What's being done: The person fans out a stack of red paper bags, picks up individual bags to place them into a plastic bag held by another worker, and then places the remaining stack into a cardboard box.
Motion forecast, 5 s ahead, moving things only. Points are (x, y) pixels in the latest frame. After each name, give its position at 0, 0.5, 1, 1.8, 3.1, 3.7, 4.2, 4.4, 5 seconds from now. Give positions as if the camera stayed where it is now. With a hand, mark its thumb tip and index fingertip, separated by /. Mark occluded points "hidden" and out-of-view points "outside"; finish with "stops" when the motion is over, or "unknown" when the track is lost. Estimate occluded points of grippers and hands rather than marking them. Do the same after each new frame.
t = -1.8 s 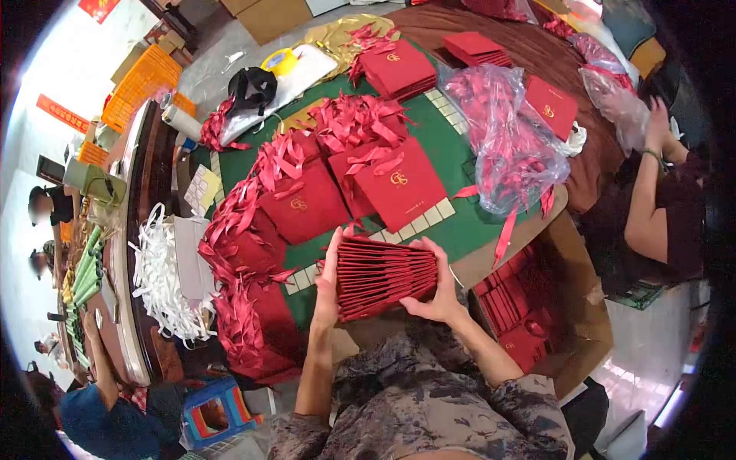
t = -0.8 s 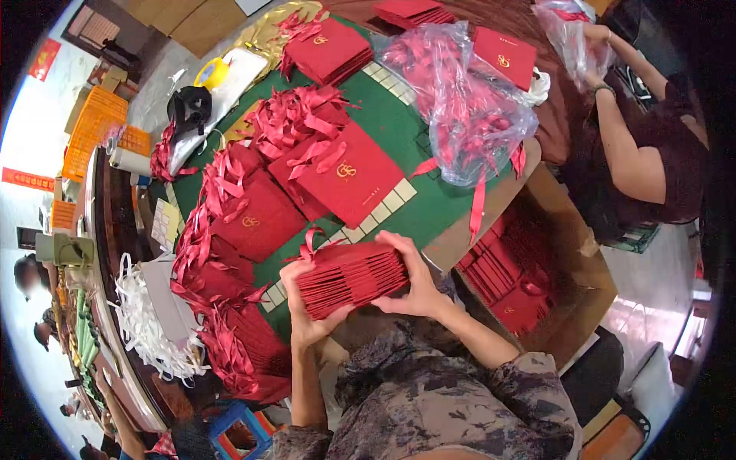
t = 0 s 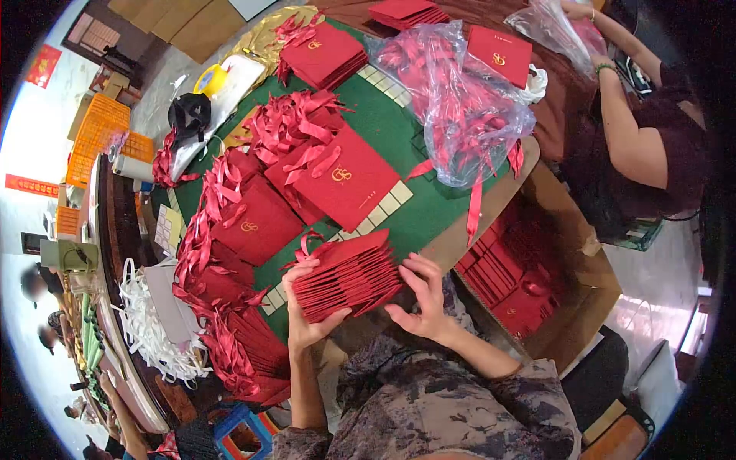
stack of red paper bags: (345, 277) (345, 277) (346, 276) (359, 267) (358, 270) (368, 267) (354, 272) (357, 271) (388, 251)
left hand: (352, 311)/(313, 268) (352, 312)/(311, 268) (353, 311)/(312, 269) (354, 294)/(325, 255) (353, 310)/(309, 251) (374, 290)/(339, 237) (257, 273)/(272, 230) (283, 274)/(308, 225) (257, 237)/(327, 206)
right hand: (385, 307)/(400, 269) (388, 311)/(400, 262) (394, 308)/(395, 249) (375, 287)/(391, 239) (377, 285)/(392, 245) (376, 288)/(391, 242) (377, 291)/(392, 245) (373, 293)/(391, 246) (401, 272)/(422, 207)

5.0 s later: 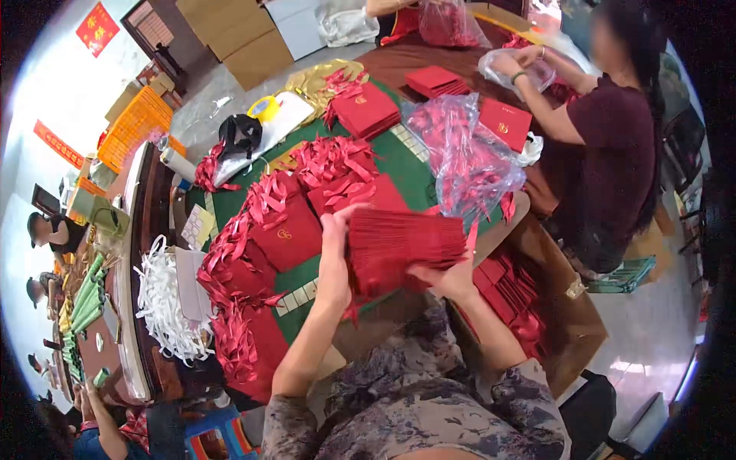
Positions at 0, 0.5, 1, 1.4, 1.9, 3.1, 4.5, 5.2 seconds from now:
stack of red paper bags: (401, 247) (443, 201) (429, 282) (419, 293) (421, 297) (414, 296) (400, 295) (382, 296)
left hand: (321, 213)/(367, 207) (383, 209)/(406, 204) (406, 257)/(416, 254) (397, 279)/(402, 270) (396, 281)/(389, 273) (395, 281)/(390, 279) (365, 272)/(374, 265) (349, 275)/(353, 271)
right hand: (407, 272)/(427, 226) (466, 229)/(474, 217) (437, 309)/(435, 302) (421, 337)/(421, 310) (424, 257)/(430, 247) (422, 259)/(429, 255) (409, 257)/(415, 244) (406, 287)/(415, 270)

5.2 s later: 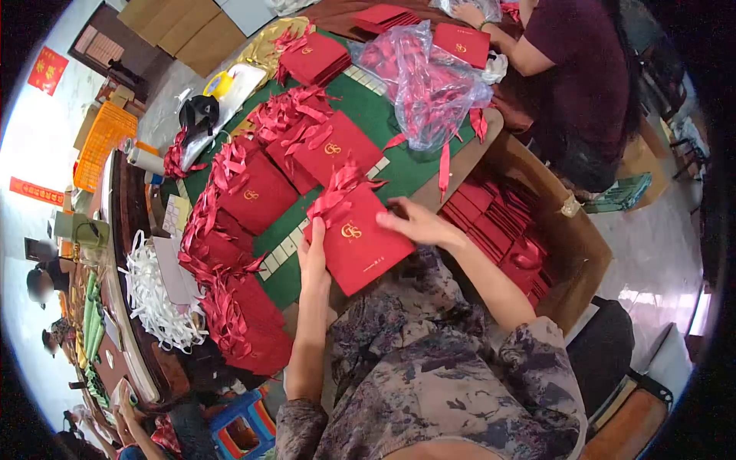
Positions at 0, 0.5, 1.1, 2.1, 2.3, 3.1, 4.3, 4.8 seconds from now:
stack of red paper bags: (357, 236) (346, 232) (334, 216) (339, 167) (364, 133) (384, 74) outside outside
left hand: (317, 219)/(323, 216) (307, 222)/(314, 215) (313, 223)/(298, 213) (298, 172)/(295, 165) (319, 106)/(319, 108) (367, 58)/(370, 64) outside outside
right hand: (379, 220)/(390, 204) (373, 238)/(378, 215) (344, 208)/(351, 169) (359, 164)/(359, 136) (379, 106)/(398, 81) (395, 48)/(382, 62) outside (394, 74)/(392, 70)

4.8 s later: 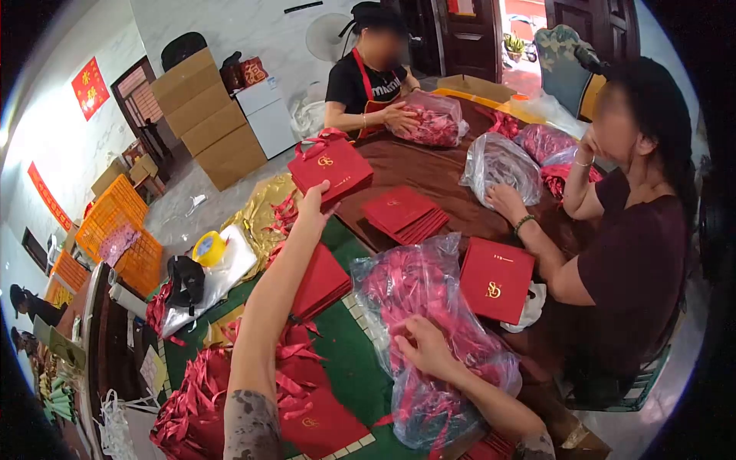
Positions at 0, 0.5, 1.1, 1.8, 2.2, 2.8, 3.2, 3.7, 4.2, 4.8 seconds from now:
stack of red paper bags: (330, 170) (324, 179) (338, 201) (337, 199) (335, 201) stops
left hand: (328, 180)/(323, 179) (329, 193)/(312, 201) (344, 216)/(337, 217) (341, 208)/(312, 232) (338, 209)/(318, 234) outside outside unknown
right hand: (401, 336)/(399, 328) (399, 341)/(401, 332) (400, 343)/(402, 332) (398, 343)/(400, 332) (398, 342)/(401, 331) (395, 345)/(394, 338) (384, 376)/(380, 365) outside outside outside

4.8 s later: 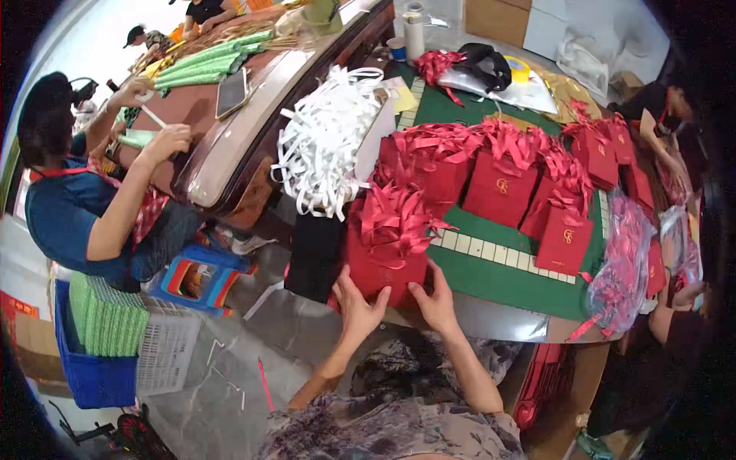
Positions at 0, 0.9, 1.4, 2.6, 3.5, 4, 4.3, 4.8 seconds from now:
stack of red paper bags: (386, 247) (399, 246) (408, 250) (444, 291) (480, 269) (498, 276) (494, 274) (509, 279)
left hand: (388, 289)/(347, 266) (398, 285)/(349, 256) (407, 288)/(356, 262) (446, 323)/(424, 300) (449, 236)/(456, 219) (477, 257)/(495, 243) (469, 254)/(478, 243) (514, 312)/(537, 238)
right hand: (410, 283)/(425, 259) (419, 280)/(425, 258) (433, 277)/(437, 258) (468, 315)/(483, 288) (520, 320)/(541, 280) (525, 314)/(557, 270) stops

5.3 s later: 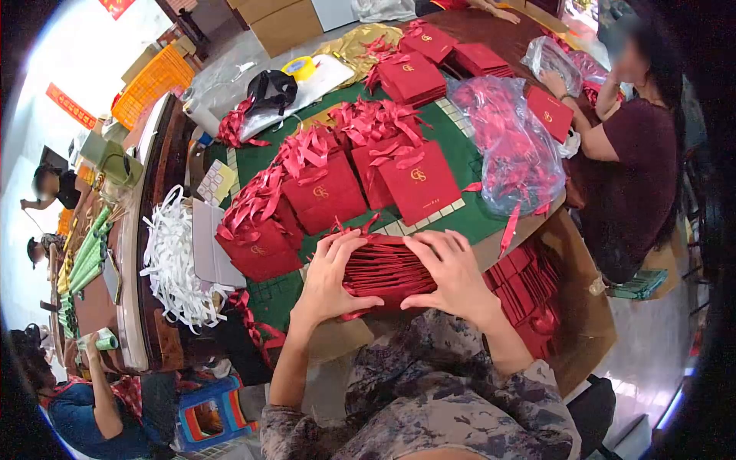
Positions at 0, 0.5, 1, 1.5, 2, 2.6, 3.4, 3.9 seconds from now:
left hand: (380, 300)/(365, 240) (383, 304)/(366, 244) (386, 307)/(363, 236) (381, 304)/(355, 237) (380, 311)/(334, 233) (330, 251)/(343, 219) (315, 264)/(340, 221) (332, 254)/(340, 222)
right hand: (407, 306)/(411, 239) (411, 298)/(450, 234) (449, 279)/(435, 240) (436, 277)/(449, 230) (428, 268)/(420, 237) (429, 266)/(417, 236) (424, 272)/(419, 242) (421, 273)/(417, 239)

